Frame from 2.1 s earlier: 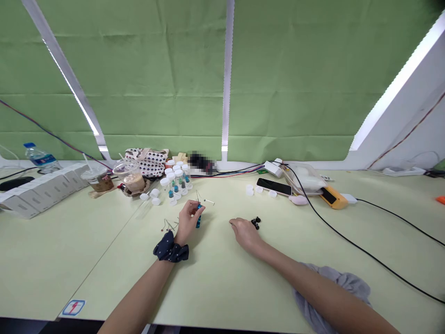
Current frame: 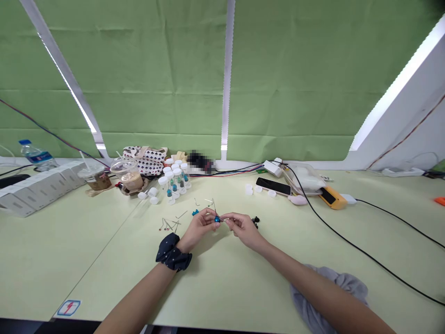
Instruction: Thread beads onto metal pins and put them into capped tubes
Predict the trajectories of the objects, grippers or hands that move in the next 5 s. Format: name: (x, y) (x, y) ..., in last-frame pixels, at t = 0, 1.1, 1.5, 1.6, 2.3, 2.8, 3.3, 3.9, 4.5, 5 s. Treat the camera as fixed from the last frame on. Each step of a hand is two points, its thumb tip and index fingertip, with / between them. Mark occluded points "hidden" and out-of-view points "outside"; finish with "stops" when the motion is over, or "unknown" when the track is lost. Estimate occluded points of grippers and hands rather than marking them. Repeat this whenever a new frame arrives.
blue bead piece with metal pin: (217, 219) (217, 219) (216, 216) (216, 216) (210, 213) (211, 213) (215, 217) stops
tiny dark bead: (222, 219) (239, 268) (239, 268) (239, 268) (188, 264) (228, 223) hidden hidden hidden hidden
left hand: (221, 224)/(218, 219) (221, 223)/(216, 219) (219, 220)/(214, 217) (220, 221)/(215, 217) (214, 216)/(209, 211) (214, 217)/(211, 213) (218, 221)/(215, 217) stops
right hand: (226, 221)/(220, 219) (228, 218)/(226, 220) outside (217, 322)/outside (186, 268)/(189, 276) (229, 219)/(230, 225) (237, 219)/(235, 223) (237, 221)/(232, 222) (241, 221)/(233, 224) (235, 220)/(232, 224)

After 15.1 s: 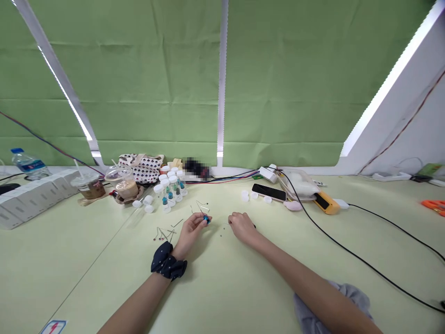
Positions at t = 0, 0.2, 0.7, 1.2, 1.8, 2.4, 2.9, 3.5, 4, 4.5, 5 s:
small black cap: hidden hidden hidden (247, 230) (217, 223) stops
right hand: (234, 223)/(231, 227) (231, 222)/(231, 225) (246, 205)/(247, 201) (248, 227)/(248, 226) (217, 223)/(221, 222) (214, 227)/(215, 221) (217, 221)/(219, 218) (215, 225)/(218, 219) (218, 216)/(218, 224) (214, 224)/(216, 221) (216, 226)/(217, 221)

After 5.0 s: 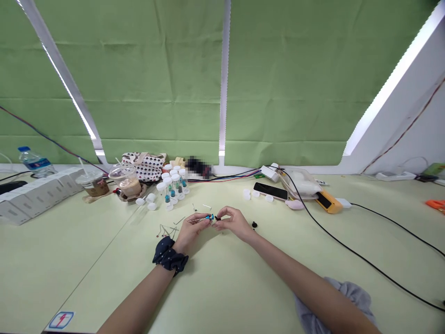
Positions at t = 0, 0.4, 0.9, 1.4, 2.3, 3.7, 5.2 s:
right hand: (218, 223)/(219, 218) (217, 223)/(215, 218) (220, 215)/(218, 215) (219, 214)/(220, 224) (219, 214)/(220, 217) (218, 216)/(219, 222) (220, 213)/(222, 216)

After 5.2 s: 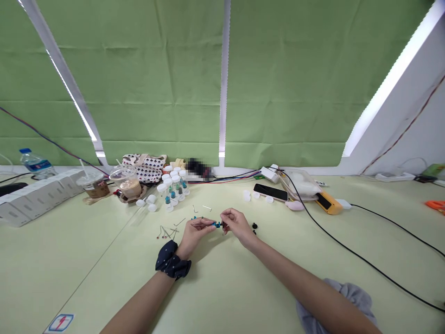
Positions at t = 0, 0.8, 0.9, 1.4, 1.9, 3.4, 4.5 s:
right hand: (221, 215)/(222, 217) (220, 217)/(221, 218) (218, 220)/(219, 219) (219, 216)/(220, 218) (220, 216)/(221, 216) (218, 220)/(220, 215) (218, 226)/(212, 228)

